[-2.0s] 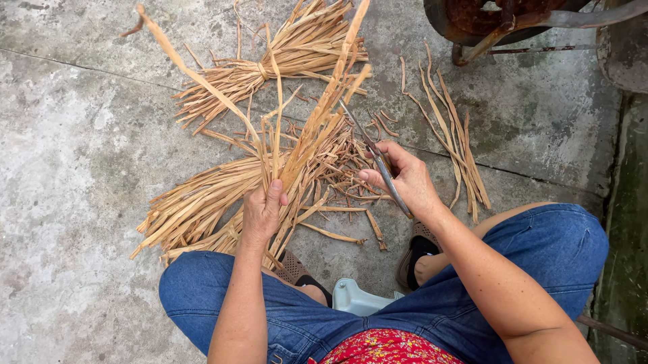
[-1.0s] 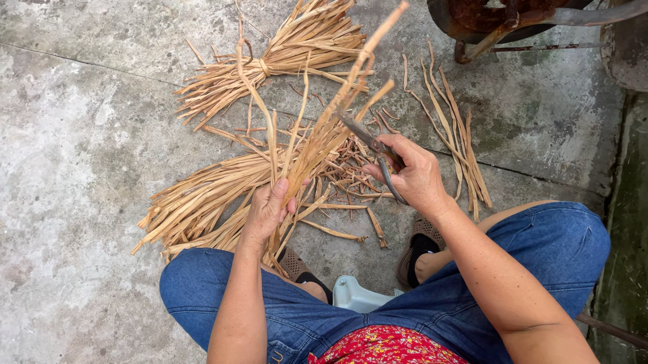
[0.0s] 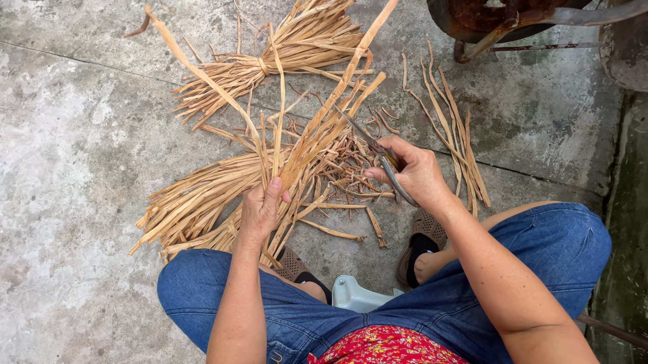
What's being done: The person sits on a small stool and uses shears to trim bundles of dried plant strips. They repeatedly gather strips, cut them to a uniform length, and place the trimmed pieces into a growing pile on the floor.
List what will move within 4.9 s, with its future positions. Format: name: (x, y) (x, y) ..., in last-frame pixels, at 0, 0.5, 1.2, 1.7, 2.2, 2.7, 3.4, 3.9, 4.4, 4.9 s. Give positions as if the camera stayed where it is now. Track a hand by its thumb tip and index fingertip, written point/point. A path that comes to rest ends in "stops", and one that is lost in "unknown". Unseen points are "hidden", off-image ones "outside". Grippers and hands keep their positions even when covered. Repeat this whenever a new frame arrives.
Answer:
metal shears: (381, 152) (379, 150) (379, 152) (387, 149) (372, 159) (373, 161) (376, 160) (362, 175) (361, 170) (370, 140)
bunch of dried plant strips: (287, 162) (288, 168) (287, 170) (291, 186) (282, 196) (277, 199) (268, 194) (275, 202) (266, 195) (259, 199)
left hand: (277, 177)/(287, 195) (287, 181)/(290, 203) (287, 186)/(287, 195) (289, 211)/(281, 202) (272, 220)/(265, 209) (273, 225)/(268, 207) (261, 217)/(255, 212) (271, 223)/(265, 211) (260, 219)/(257, 215) (250, 222)/(242, 228)
right hand: (366, 175)/(376, 151) (368, 175)/(379, 143) (371, 179)/(381, 149) (374, 174)/(385, 142) (363, 178)/(370, 164) (358, 181)/(366, 161) (363, 179)/(368, 167) (350, 194)/(354, 179) (350, 187)/(357, 184) (377, 147)/(358, 149)

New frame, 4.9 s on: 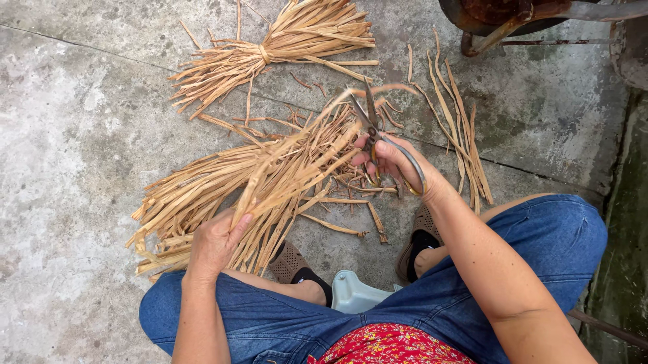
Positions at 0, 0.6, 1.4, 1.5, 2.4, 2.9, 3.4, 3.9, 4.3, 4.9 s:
metal shears: (374, 134) (368, 146) (321, 198) (328, 183) (367, 163) (386, 129) (333, 184) (350, 167) (305, 223) (471, 104)
bunch of dried plant strips: (258, 192) (208, 194) (220, 207) (239, 207) (236, 191) (226, 186) (223, 185) (198, 178) (234, 182) (458, 93)
left hand: (249, 216)/(241, 222) (201, 214)/(221, 216) (209, 228)/(242, 225) (230, 226)/(262, 226) (236, 202)/(247, 217) (223, 196)/(241, 205) (220, 196)/(243, 191) (201, 194)/(227, 177) (239, 179)/(256, 179) (265, 183)/(262, 173)
right hand: (381, 142)/(361, 144) (362, 154)/(354, 160) (318, 213)/(310, 206) (322, 201)/(314, 189) (348, 180)/(354, 149) (374, 142)/(370, 146) (334, 190)/(322, 191) (333, 188)/(336, 174) (298, 254)/(305, 221) (458, 119)/(480, 100)

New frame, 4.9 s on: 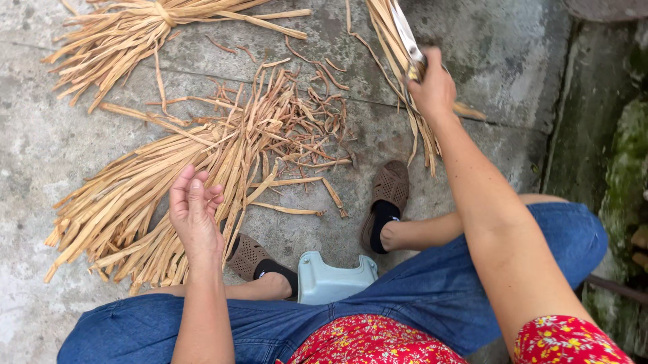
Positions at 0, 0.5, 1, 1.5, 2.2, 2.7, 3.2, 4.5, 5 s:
metal shears: (415, 56) (419, 76) (368, 62) (426, 67) (420, 54) (381, 82) (272, 203) (301, 225) (290, 203)
bunch of dried plant strips: (400, 45) (396, 80) (396, 80) (396, 80) (396, 80) hidden hidden hidden hidden
bunch of dried plant strips: hidden hidden (221, 177) (209, 166) (78, 192) (150, 178) (160, 170) (167, 158) (116, 153)
left hand: (196, 182)/(191, 169) (179, 184)/(168, 179) (235, 211)/(196, 185) (197, 199)/(192, 193) (100, 183)/(80, 178) (174, 167)/(176, 166) (182, 145)/(183, 148) (142, 122)/(151, 112) (94, 130)/(113, 107)
right hand: (403, 75)/(423, 50) (399, 84)/(417, 74) (351, 71)/(360, 58) (414, 102)/(416, 91) (411, 80)/(404, 75) (360, 95)/(361, 88) (271, 230)/(271, 197) (294, 241)/(290, 219) (297, 228)/(297, 197)

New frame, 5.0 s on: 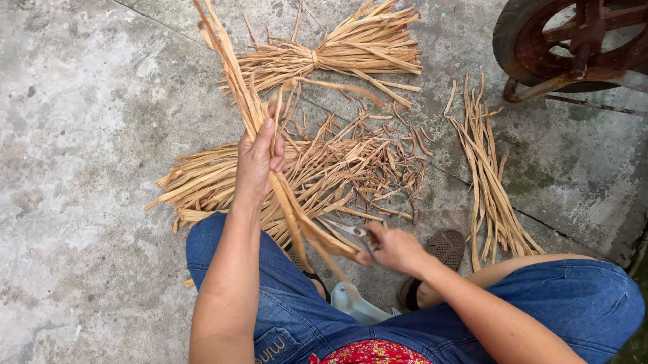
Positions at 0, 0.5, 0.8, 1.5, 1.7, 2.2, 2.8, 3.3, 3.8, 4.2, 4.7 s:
metal shears: (359, 235) (393, 191) (400, 180) (393, 177) (398, 185) (399, 188) (381, 200) (378, 195) (429, 181) (449, 165) (384, 184)
bunch of dried plant strips: (263, 142) (312, 153) (324, 160) (341, 162) (338, 160) (332, 160) (340, 159) (346, 167) (292, 166) (283, 175) (270, 209)
left hand: (270, 120)/(284, 110) (314, 153)/(333, 146) (330, 168)/(341, 162) (345, 179)/(343, 181) (342, 176)/(339, 180) (335, 173)/(334, 173) (341, 179)/(343, 178) (352, 188)/(346, 182) (305, 173)/(309, 158) (288, 190)/(293, 194) (276, 222)/(284, 229)
right hand: (358, 258)/(367, 232) (381, 223)/(395, 185) (385, 209)/(406, 171) (383, 207)/(405, 173) (384, 210)/(402, 179) (385, 217)/(403, 181) (374, 228)/(389, 191) (372, 221)/(386, 191) (408, 193)/(413, 172) (434, 177)/(429, 168) (394, 190)/(367, 186)

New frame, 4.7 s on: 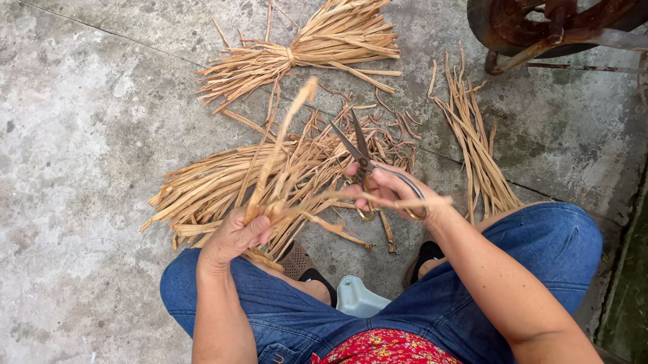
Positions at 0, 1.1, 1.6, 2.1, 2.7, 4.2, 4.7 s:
metal shears: (366, 167) (332, 212) (328, 203) (334, 214) (358, 168) (360, 177) (333, 233)
bunch of dried plant strips: (258, 207) (225, 220) (255, 218) (217, 220) (211, 212) (205, 211) (232, 190)
left hand: (266, 219)/(276, 226) (216, 236)/(250, 227) (246, 229)/(278, 225) (200, 221)/(245, 212) (191, 211)/(239, 206) (178, 188)/(216, 176) (211, 171)/(239, 171)
right hand: (375, 171)/(350, 171) (333, 227)/(325, 228) (326, 219)/(322, 220) (334, 224)/(326, 229) (353, 172)/(345, 180) (352, 184)/(349, 188) (319, 261)/(320, 212)

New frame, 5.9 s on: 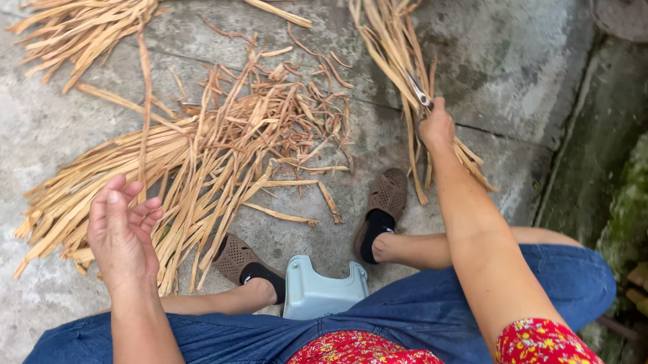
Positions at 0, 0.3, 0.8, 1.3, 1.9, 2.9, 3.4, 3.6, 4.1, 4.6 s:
metal shears: (424, 101) (427, 95) (407, 50) (390, 132) (304, 147) (274, 185) (262, 189) (253, 204) (256, 214) (287, 232)
bunch of dried plant strips: (405, 71) (400, 75) (367, 102) (367, 102) hidden hidden hidden hidden hidden hidden
bunch of dried plant strips: hidden hidden (184, 191) (189, 178) (10, 210) (57, 200) (102, 179) (124, 165) (146, 159) (121, 177)
left hand: (112, 192)/(119, 180) (106, 181)/(99, 173) (183, 203)/(129, 195) (190, 199)/(179, 197) outside (11, 167)/outside (83, 152)/(72, 135) (135, 155)/(109, 135) (135, 136)/(133, 121) (41, 139)/(59, 107)
right hand: (427, 112)/(434, 98) (406, 106)/(436, 86) (379, 64)/(399, 40) (360, 174)/(376, 124) (291, 175)/(287, 155) (250, 220)/(254, 194) (242, 213)/(244, 192) (237, 235)/(241, 200) (255, 248)/(253, 217) (289, 258)/(286, 225)

